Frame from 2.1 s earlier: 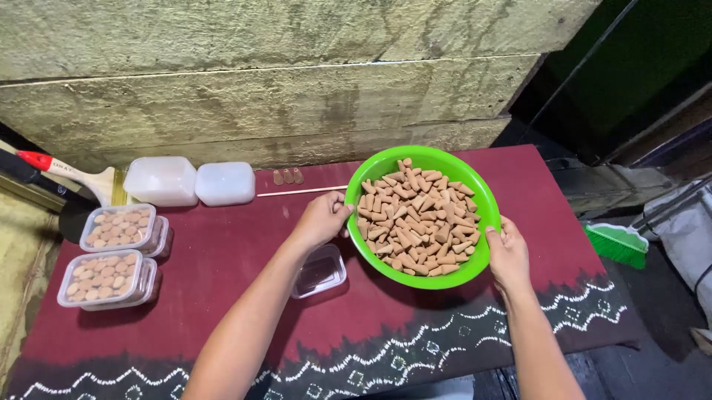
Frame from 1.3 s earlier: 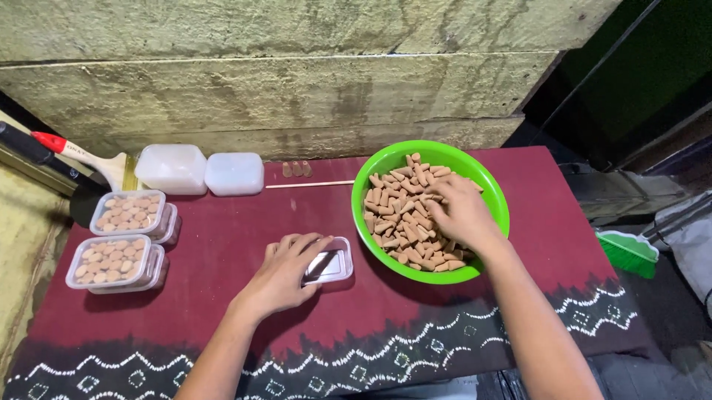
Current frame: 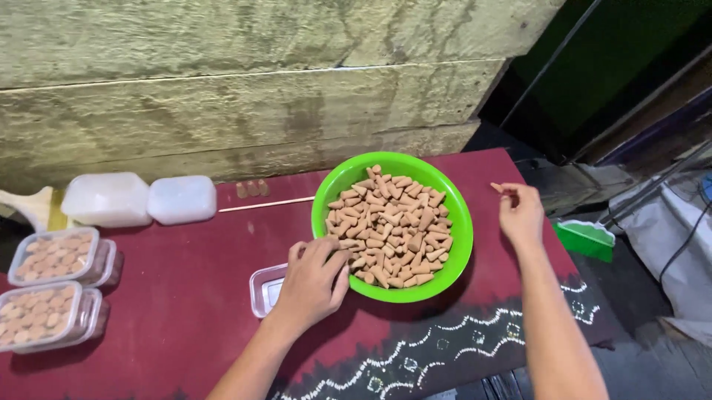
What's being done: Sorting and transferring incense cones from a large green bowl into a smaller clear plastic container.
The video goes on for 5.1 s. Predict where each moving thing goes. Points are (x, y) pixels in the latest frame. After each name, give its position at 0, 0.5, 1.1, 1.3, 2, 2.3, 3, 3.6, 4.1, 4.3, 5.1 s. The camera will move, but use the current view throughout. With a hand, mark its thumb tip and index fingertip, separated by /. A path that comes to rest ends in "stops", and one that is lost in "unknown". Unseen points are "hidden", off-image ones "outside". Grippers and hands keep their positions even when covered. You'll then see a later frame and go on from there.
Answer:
small tan incense cone: (496, 187) (472, 189) hidden hidden hidden hidden hidden hidden hidden hidden hidden
left hand: (346, 268)/(348, 258) (345, 265)/(349, 255) (343, 268)/(346, 256) (346, 266)/(346, 257) (344, 265)/(345, 257) (345, 266)/(345, 258) (344, 266)/(344, 257) (356, 254)/(359, 246) (359, 237)/(357, 224) (361, 226)/(358, 215) (357, 220)/(352, 211)
right hand: (504, 197)/(501, 189) (474, 193)/(466, 186) (379, 266)/(374, 220) (384, 229)/(367, 207) (376, 247)/(371, 210) (384, 253)/(377, 247) (388, 239)/(387, 230) (399, 226)/(395, 213) (427, 205)/(420, 198) (418, 190)/(411, 181) (386, 236)/(396, 228)

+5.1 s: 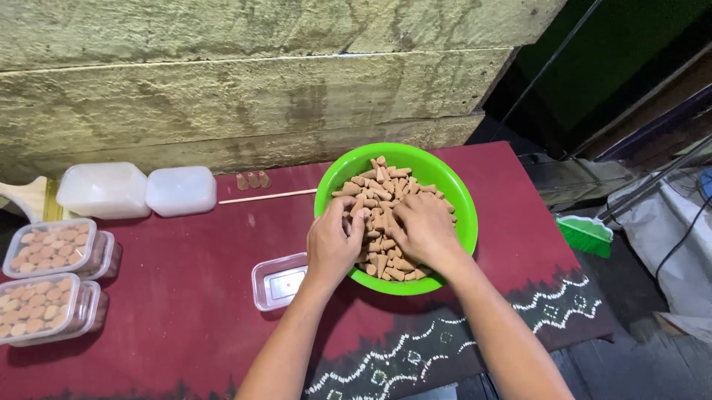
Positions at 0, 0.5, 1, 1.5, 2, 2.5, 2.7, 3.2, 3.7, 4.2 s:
tan incense cone: hidden (366, 165) (371, 172) (372, 174) (372, 174) (375, 182) (374, 186) (354, 158) stops
tan incense cone: hidden (393, 159) (379, 170) (378, 174) (380, 173) (396, 172) (385, 180) hidden hidden hidden
left hand: (361, 212)/(356, 203) (363, 171)/(367, 165) (366, 173)/(373, 167) (368, 174)/(373, 168) (368, 176)/(373, 169) (371, 178)/(374, 163) (379, 186)/(383, 169) (352, 169)/(351, 160) stops
right hand: (389, 230)/(400, 222) (396, 166)/(399, 141) (382, 178)/(380, 151) (380, 178)/(375, 153) (381, 179)/(378, 152) (399, 169)/(397, 163) (385, 179)/(383, 171) (409, 203)/(404, 196) (376, 270)/(360, 225) (419, 182)/(414, 167)

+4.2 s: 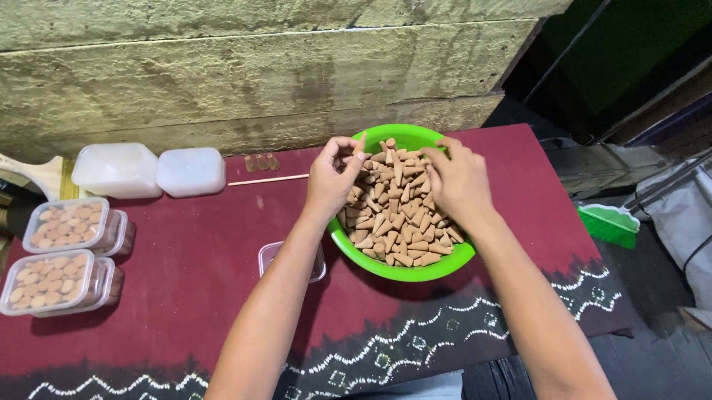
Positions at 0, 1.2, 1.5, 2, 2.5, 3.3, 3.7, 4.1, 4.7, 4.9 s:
tan incense cone: (360, 144) (353, 144) (352, 142) (357, 143) (362, 143) (380, 157) stops
left hand: (362, 155)/(357, 145) (356, 155)/(349, 145) (355, 152)/(348, 144) (358, 156)/(352, 145) (360, 152)/(362, 142) (375, 163)/(381, 150) (376, 163)/(382, 151) (378, 166)/(385, 153) (381, 169)/(387, 155) (381, 172)/(382, 158)
right hand: (429, 167)/(425, 151) (373, 228)/(366, 196) (390, 189)/(391, 176) (394, 221)/(405, 214) (391, 160)/(395, 144) (390, 156)/(385, 138) stops

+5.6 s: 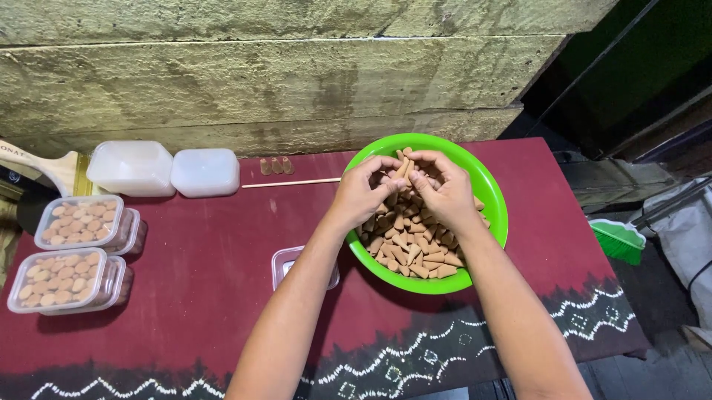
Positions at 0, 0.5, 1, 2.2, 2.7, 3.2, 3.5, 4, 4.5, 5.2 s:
tan incense cone: (403, 168) (402, 167) (402, 169) (379, 155) (362, 145) (275, 228) (282, 249) (284, 257) stops
left hand: (404, 181)/(402, 163) (396, 172)/(403, 161) (401, 178)/(401, 161) (382, 164)/(380, 156) (365, 160)/(363, 148) (276, 237)/(276, 223) (278, 250)/(277, 247) (284, 262)/(281, 258) stops
right hand: (413, 167)/(412, 150) (411, 168)/(409, 150) (410, 170)/(408, 151) (409, 173)/(412, 162) (426, 155)/(430, 148) (405, 176)/(406, 168) stops

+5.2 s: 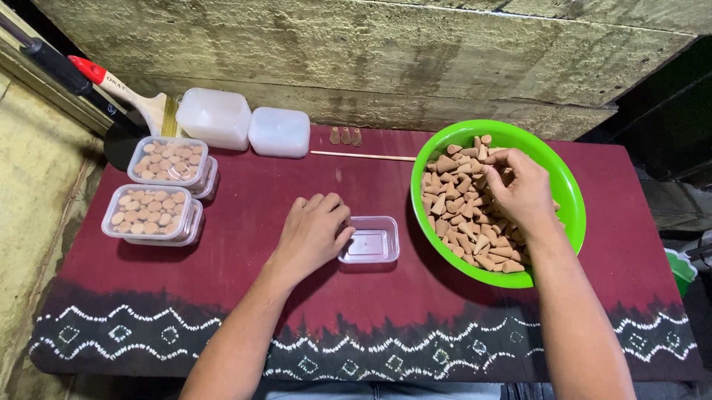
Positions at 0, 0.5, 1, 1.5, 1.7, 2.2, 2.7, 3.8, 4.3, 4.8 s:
tan incense cone: (487, 161) (488, 161) (483, 163) (483, 158) (483, 160) (446, 193) (453, 193) (460, 148) stops
left hand: (348, 231)/(342, 227) (340, 224)/(341, 219) (337, 212)/(337, 211) (335, 209)/(334, 209) (334, 208)/(335, 210) (341, 205)/(346, 209) (460, 202)/(465, 178) (457, 156)/(459, 141) (461, 158)/(464, 144) (456, 154)/(461, 139)
right hand: (486, 166)/(487, 160) (486, 165)/(488, 160) (489, 161)/(490, 154) (497, 159)/(498, 150) (500, 159)/(498, 154) (460, 188)/(461, 180) (465, 184)/(463, 176) (450, 250)/(450, 213) (511, 168)/(506, 160) (457, 220)/(472, 181)

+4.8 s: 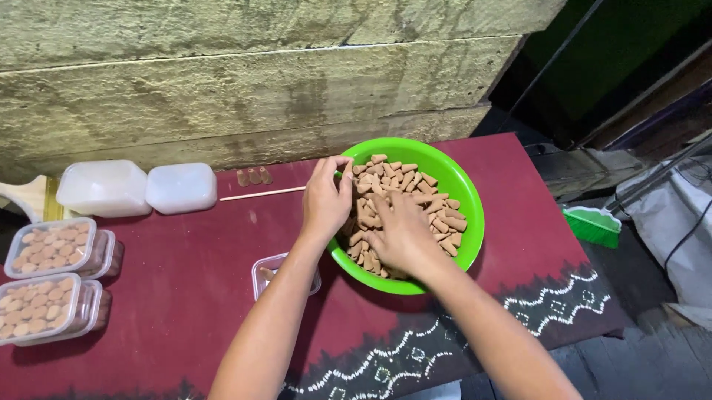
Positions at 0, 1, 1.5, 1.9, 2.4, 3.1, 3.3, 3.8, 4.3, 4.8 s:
right hand: (369, 236)/(375, 197) (362, 269)/(371, 212) (404, 192)/(406, 156) (387, 269)/(370, 219) (383, 225)/(375, 207) (416, 214)/(407, 207) (413, 208)/(404, 205) (391, 242)/(379, 216) (393, 224)/(400, 196) (368, 237)/(359, 233)

